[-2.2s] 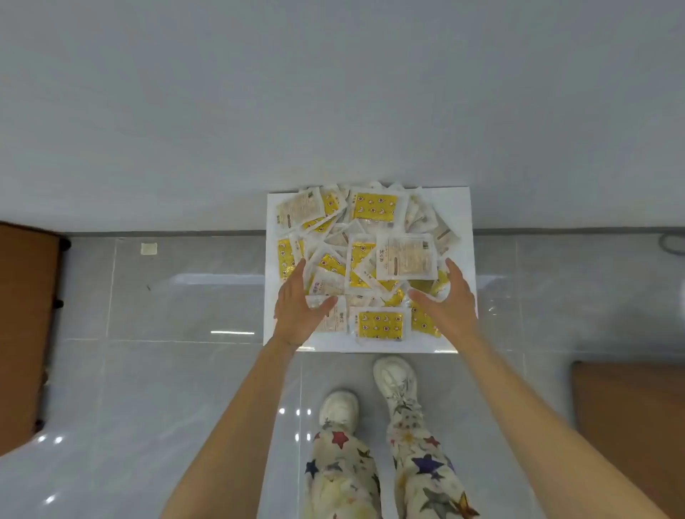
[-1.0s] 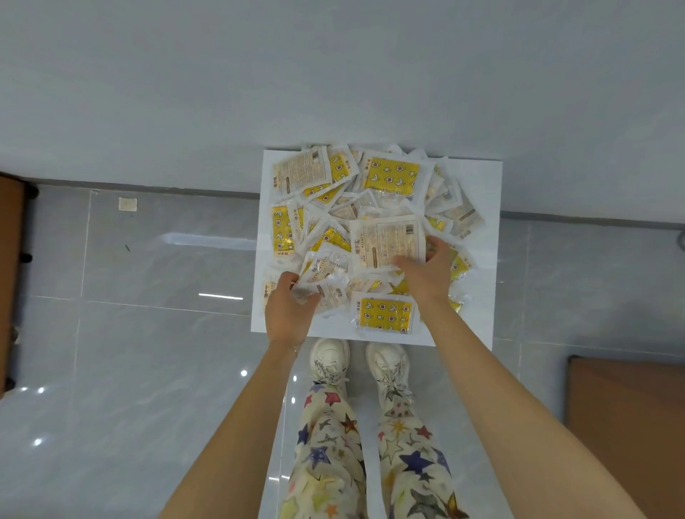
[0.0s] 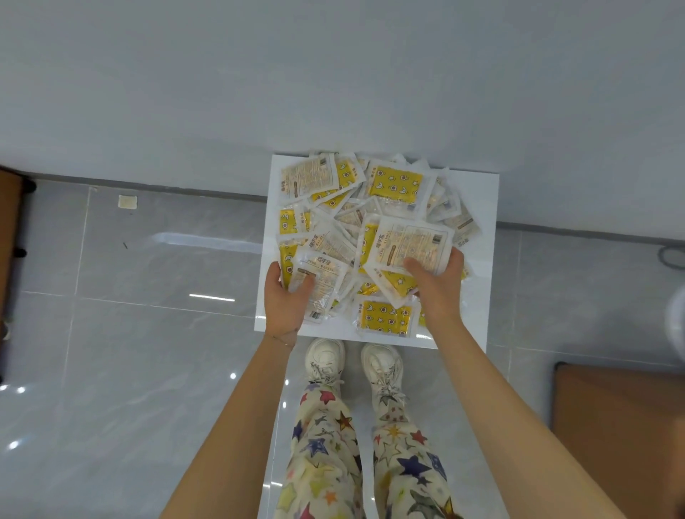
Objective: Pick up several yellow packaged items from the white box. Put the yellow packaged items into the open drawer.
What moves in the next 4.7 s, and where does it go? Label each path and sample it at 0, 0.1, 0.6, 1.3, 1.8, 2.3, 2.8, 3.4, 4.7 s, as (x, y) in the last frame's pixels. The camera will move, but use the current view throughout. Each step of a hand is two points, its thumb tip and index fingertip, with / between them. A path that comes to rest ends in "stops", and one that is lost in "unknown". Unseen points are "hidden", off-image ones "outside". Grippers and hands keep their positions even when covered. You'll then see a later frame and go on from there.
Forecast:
bunch of yellow and white packets: (318, 273) (308, 272) (227, 325) outside outside outside outside outside outside
bunch of yellow and white packets: (409, 251) (414, 254) (375, 291) outside outside outside outside outside outside
left hand: (313, 277)/(301, 265) (304, 277)/(291, 265) (215, 349)/(174, 329) outside outside outside outside outside outside
right hand: (405, 260)/(435, 243) (412, 261)/(444, 241) (378, 296)/(426, 233) outside outside outside outside outside outside

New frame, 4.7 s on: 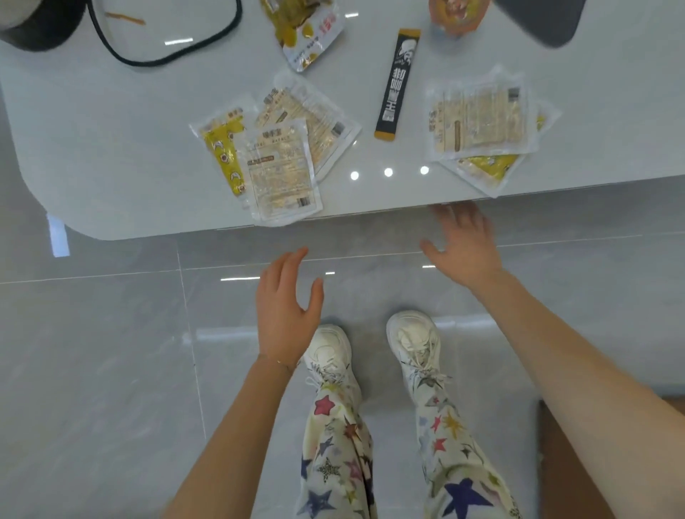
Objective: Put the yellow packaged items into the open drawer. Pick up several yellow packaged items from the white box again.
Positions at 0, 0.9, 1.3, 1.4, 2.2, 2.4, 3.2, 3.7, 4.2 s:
bunch of yellow and white packets: (278, 150) (278, 150) (278, 150) (278, 150) (299, 157) (296, 194) (334, 256) (334, 265) (334, 265)
bunch of yellow and white packets: (485, 126) (485, 126) (485, 126) (485, 126) (476, 151) (472, 205) (407, 245) (393, 260) (393, 260)
white drawer with gray wood bottom: (460, 203) (463, 257) (466, 265) stops
left hand: (318, 278)/(305, 251) (288, 278)/(268, 250) (271, 225)/(237, 196) (271, 205)/(230, 176) (304, 168)/(275, 146) (300, 204)/(280, 171) (329, 262)/(305, 235) (156, 347)/(111, 239) unknown
right hand: (422, 241)/(434, 204) (428, 357)/(444, 322) (445, 264)/(444, 262) (481, 186)/(492, 168) (472, 163)/(509, 134) (468, 217)/(499, 186) (409, 255)/(439, 219) (297, 276)/(293, 129) unknown

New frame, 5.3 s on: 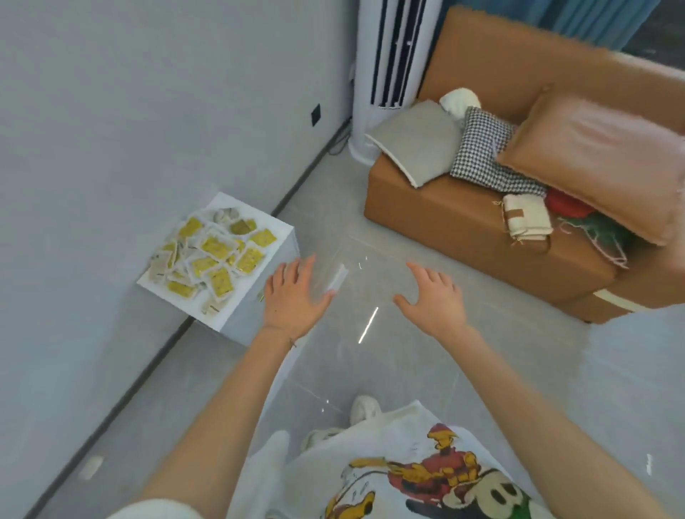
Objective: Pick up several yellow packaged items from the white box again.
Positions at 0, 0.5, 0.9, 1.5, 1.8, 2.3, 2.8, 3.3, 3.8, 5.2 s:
bunch of yellow and white packets: hidden hidden (219, 279) (219, 279) (219, 279) (220, 286) (221, 291) stops
bunch of yellow and white packets: (249, 260) (249, 260) (249, 260) (249, 260) (249, 260) (258, 255) (255, 254) (260, 250) (257, 240) (268, 244)
left hand: (332, 290)/(309, 255) (248, 239)/(219, 223) (208, 216)/(179, 214) (207, 255)/(179, 263) (222, 278)/(191, 290) (228, 288)/(196, 299) (228, 293)/(200, 303) (229, 294)/(206, 304) (229, 294)/(205, 305) (233, 291)/(224, 299)
right hand: (397, 292)/(412, 258) (302, 208)/(305, 177) (252, 181)/(258, 158) (229, 228)/(232, 210) (236, 242)/(240, 218) (265, 247)/(245, 223) (260, 255)/(261, 230) (264, 264)/(258, 236) (256, 246)/(253, 229) (268, 246)/(269, 230)

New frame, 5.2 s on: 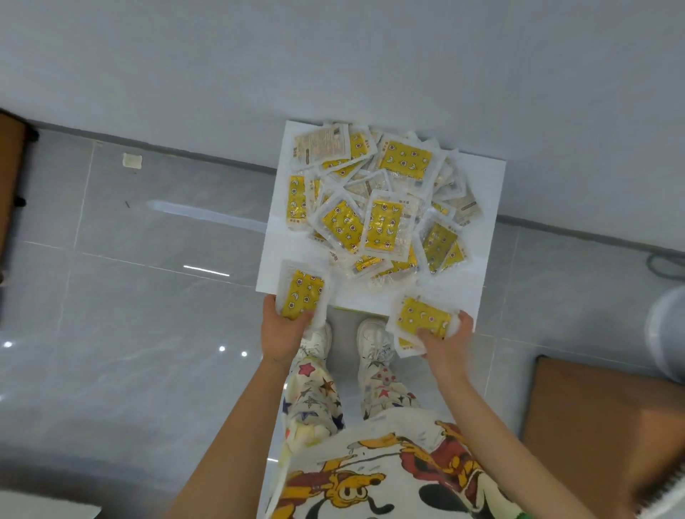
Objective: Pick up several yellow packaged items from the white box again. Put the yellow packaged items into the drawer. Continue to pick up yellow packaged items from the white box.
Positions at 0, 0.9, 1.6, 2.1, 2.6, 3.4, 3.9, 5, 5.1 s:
bunch of yellow and white packets: (304, 294) outside outside outside outside outside outside hidden hidden
bunch of yellow and white packets: (422, 322) outside outside outside outside outside outside hidden hidden
left hand: (311, 312)/(293, 301) outside outside outside outside outside outside outside outside
right hand: (417, 329)/(453, 309) outside outside outside outside outside outside outside outside

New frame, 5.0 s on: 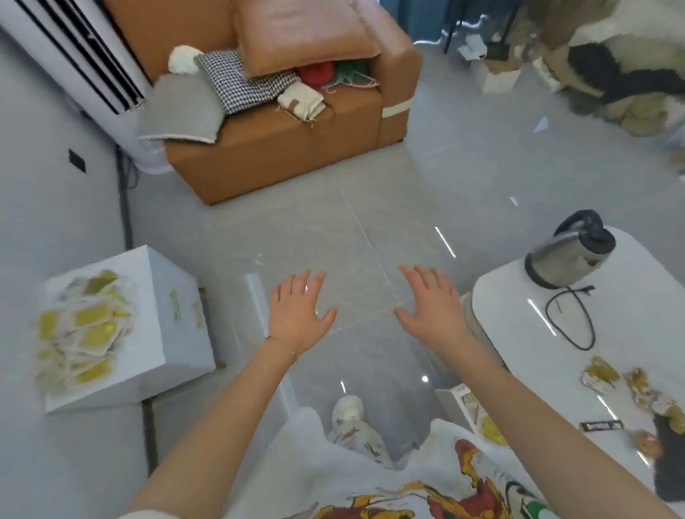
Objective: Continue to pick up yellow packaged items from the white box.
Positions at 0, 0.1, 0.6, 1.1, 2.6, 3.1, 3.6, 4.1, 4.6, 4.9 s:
bunch of yellow and white packets: hidden hidden (82, 328) (82, 328) (103, 339) (103, 338) (117, 339) (118, 338) (125, 342) (125, 344)
left hand: (335, 306)/(319, 273) (297, 299)/(281, 268) (172, 273)/(150, 261) (113, 287)/(73, 292) (101, 330)/(91, 359) (99, 334)/(92, 351) (110, 334)/(104, 349) (111, 334)/(108, 350) (120, 336)/(118, 354) (119, 338)/(117, 354)
right hand: (396, 307)/(405, 264) (359, 292)/(365, 249) (229, 247)/(209, 215) (153, 231)/(118, 217) (104, 310)/(91, 288) (111, 296)/(101, 282) (113, 306)/(101, 299) (116, 316)/(95, 302) (105, 323)/(102, 322) (114, 314)/(108, 314)

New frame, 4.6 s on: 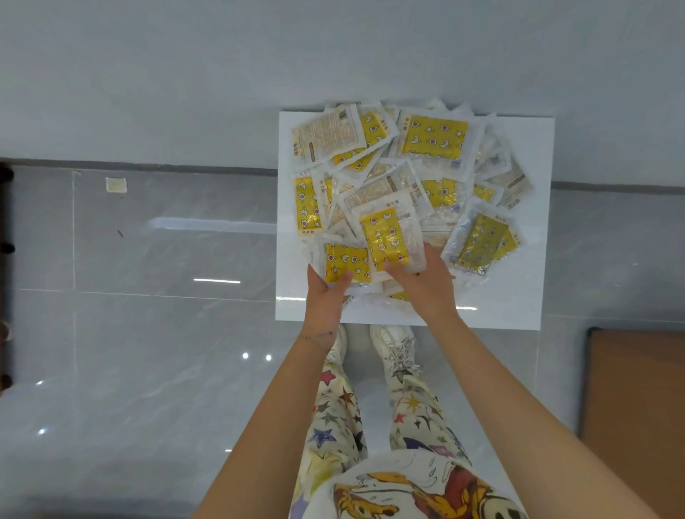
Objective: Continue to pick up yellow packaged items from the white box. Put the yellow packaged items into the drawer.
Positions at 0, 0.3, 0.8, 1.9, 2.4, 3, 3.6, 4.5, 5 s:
bunch of yellow and white packets: (346, 263) (340, 268) (308, 279) outside outside outside outside outside outside
bunch of yellow and white packets: (390, 240) (402, 253) (443, 266) outside outside outside outside outside outside
left hand: (351, 274)/(328, 251) (344, 279)/(323, 256) (312, 288)/(291, 268) outside outside outside outside outside outside
right hand: (384, 260)/(399, 241) (401, 273)/(411, 250) (444, 283)/(468, 247) outside outside outside outside outside outside

